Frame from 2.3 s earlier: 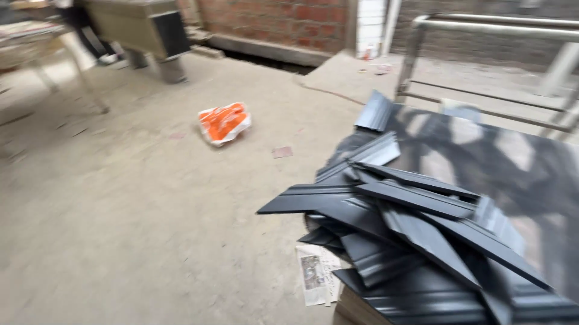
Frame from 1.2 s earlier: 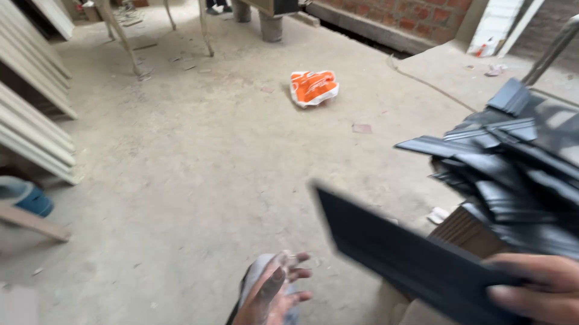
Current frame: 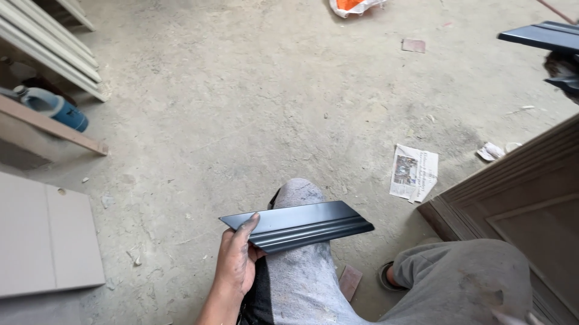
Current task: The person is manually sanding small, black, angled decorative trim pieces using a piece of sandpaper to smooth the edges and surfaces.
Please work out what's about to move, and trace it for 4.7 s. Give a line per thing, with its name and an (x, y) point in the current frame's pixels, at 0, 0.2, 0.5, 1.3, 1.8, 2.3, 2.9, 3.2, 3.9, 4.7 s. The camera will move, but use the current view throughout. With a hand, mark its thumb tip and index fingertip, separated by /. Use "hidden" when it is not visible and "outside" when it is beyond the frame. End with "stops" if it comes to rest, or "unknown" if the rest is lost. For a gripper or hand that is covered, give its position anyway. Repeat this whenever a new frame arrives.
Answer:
black angled trim piece: (299, 226) (299, 228) (287, 215) (294, 218) (307, 226) (309, 228) (306, 217) (304, 221) (303, 222) (306, 202)
folded pink sandpaper: hidden (484, 308) (377, 229) (301, 237) (339, 206) (348, 187) (310, 226) (310, 221) (335, 209) (311, 220)
left hand: (256, 214)/(261, 218) (262, 216)/(270, 220) (250, 219)/(262, 221) (265, 234)/(273, 238) (289, 234)/(294, 234) (290, 234)/(299, 239) (283, 237)/(293, 237) (284, 236)/(290, 231) (275, 225)/(280, 226) (281, 209)/(286, 214)

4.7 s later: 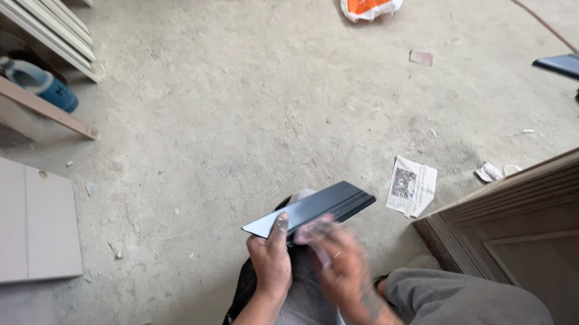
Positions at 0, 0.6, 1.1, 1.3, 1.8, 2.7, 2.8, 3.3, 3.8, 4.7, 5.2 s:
black angled trim piece: (310, 213) (305, 219) (304, 223) (303, 217) (307, 219) (317, 224) (318, 227) (318, 231) (321, 228) (314, 220) (308, 218)
folded pink sandpaper: (316, 235) (313, 241) (342, 215) (314, 240) (304, 253) (317, 253) (310, 265) (345, 237) (318, 270) (333, 235) (360, 216)
left hand: (283, 218)/(288, 224) (281, 225)/(289, 236) (279, 226)/(289, 231) (280, 228)/(289, 237) (279, 223)/(287, 236) (282, 230)/(296, 239) (283, 232)/(295, 246) (284, 235)/(299, 242) (287, 233)/(300, 230) (270, 226)/(281, 225) (271, 226)/(274, 219)
right hand: (315, 241)/(304, 235) (312, 249)/(300, 237) (336, 216)/(328, 212) (311, 251)/(307, 237) (302, 257)/(293, 248) (311, 260)/(304, 250) (306, 268)/(293, 261) (327, 251)/(323, 240) (298, 281)/(296, 268) (320, 242)/(312, 235) (342, 226)/(342, 219)

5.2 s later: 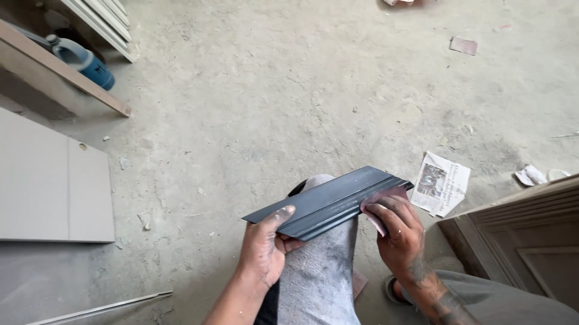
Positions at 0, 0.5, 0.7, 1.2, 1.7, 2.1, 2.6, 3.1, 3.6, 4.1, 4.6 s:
black angled trim piece: (328, 203) (332, 205) (337, 202) (336, 200) (335, 203) (328, 204) (326, 203) (327, 204) (332, 202) (336, 201) (342, 203)
folded pink sandpaper: (383, 205) (379, 208) (339, 230) (321, 238) (325, 238) (385, 196) (367, 200) (358, 207) (381, 194) (308, 239) (312, 238)
left hand: (291, 207)/(294, 201) (293, 207)/(296, 203) (299, 206)/(301, 206) (300, 209)/(296, 212) (297, 210)/(297, 211) (291, 205)/(289, 201) (289, 205)/(289, 202) (288, 203)/(290, 204) (295, 202)/(294, 201) (298, 207)/(290, 216) (304, 207)/(300, 218)
right hand: (363, 213)/(364, 207) (364, 219)/(357, 212) (326, 242)/(325, 231) (314, 259)/(306, 243) (320, 255)/(314, 243) (380, 206)/(371, 199) (362, 208)/(352, 201) (361, 216)/(349, 205) (388, 210)/(373, 198) (302, 259)/(293, 244) (298, 265)/(299, 246)

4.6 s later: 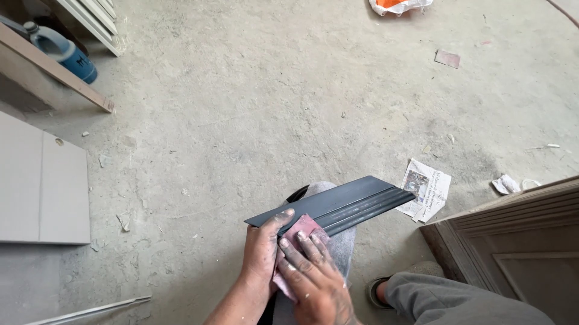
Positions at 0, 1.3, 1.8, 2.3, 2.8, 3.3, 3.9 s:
black angled trim piece: (330, 209) (326, 210) (341, 215) (340, 204) (340, 204) (337, 212) (333, 220)
folded pink sandpaper: (299, 244) (404, 218) (314, 249) (341, 236) (440, 206) (413, 218) (394, 204)
left hand: (292, 212)/(288, 223) (282, 196)/(286, 197) (296, 201)/(296, 206) (284, 202)/(285, 203) (285, 205)/(292, 202) (292, 202)/(294, 205) (298, 207)/(302, 207)
right hand: (285, 271)/(286, 252) (393, 215)/(391, 207) (306, 243)/(311, 233) (338, 250)/(321, 227) (420, 210)/(423, 193) (407, 231)/(400, 206) (392, 202)/(384, 195)

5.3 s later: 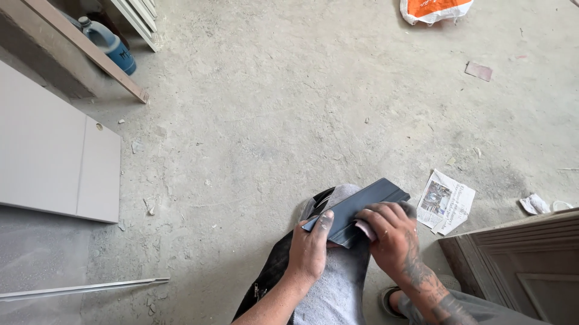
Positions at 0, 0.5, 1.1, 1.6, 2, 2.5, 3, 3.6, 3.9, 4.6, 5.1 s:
black angled trim piece: (355, 211) (356, 208) (351, 210) (350, 209) (346, 209) (347, 206) (348, 212) (355, 217) (358, 216) (364, 213) (368, 209)
folded pink sandpaper: (369, 227) (342, 247) (394, 204) (405, 193) (402, 196) (373, 213) (368, 208) (368, 208) (372, 214) (367, 210) (356, 206)
left hand: (330, 210)/(335, 226) (331, 210)/(328, 235) (315, 206)/(321, 203) (316, 203)/(324, 198) (315, 201)/(327, 205) (315, 201)/(326, 194) (304, 202)/(326, 197) (314, 208)/(318, 242) (315, 209)/(323, 243) (326, 213)/(324, 246) (329, 212)/(324, 249)
right hand: (346, 227)/(350, 218) (323, 245)/(331, 236) (382, 215)/(382, 201) (396, 194)/(389, 184) (388, 195)/(389, 189) (369, 208)/(368, 198) (355, 224)/(358, 205) (357, 234)/(347, 212) (366, 241)/(357, 218) (362, 238)/(352, 216) (353, 232)/(341, 211)

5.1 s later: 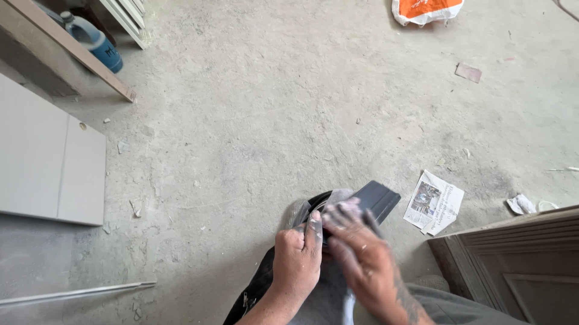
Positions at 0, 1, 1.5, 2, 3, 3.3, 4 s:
black angled trim piece: (355, 215) (353, 221) (351, 224) (338, 243) (322, 248) (327, 247) (329, 242)
folded pink sandpaper: (343, 211) (374, 195) (417, 231) (352, 297) (348, 229) (358, 209) (341, 221)
left hand: (316, 218)/(310, 255) (313, 212)/(324, 250) (304, 177)/(277, 177) (332, 272)/(338, 257) (323, 245)/(305, 256) (326, 246)/(311, 230) (325, 248)/(314, 232)
right hand: (340, 238)/(328, 216) (371, 207)/(369, 193) (413, 240)/(408, 228) (356, 298)/(346, 287) (335, 248)/(338, 223) (350, 222)/(350, 204) (331, 247)/(331, 229)

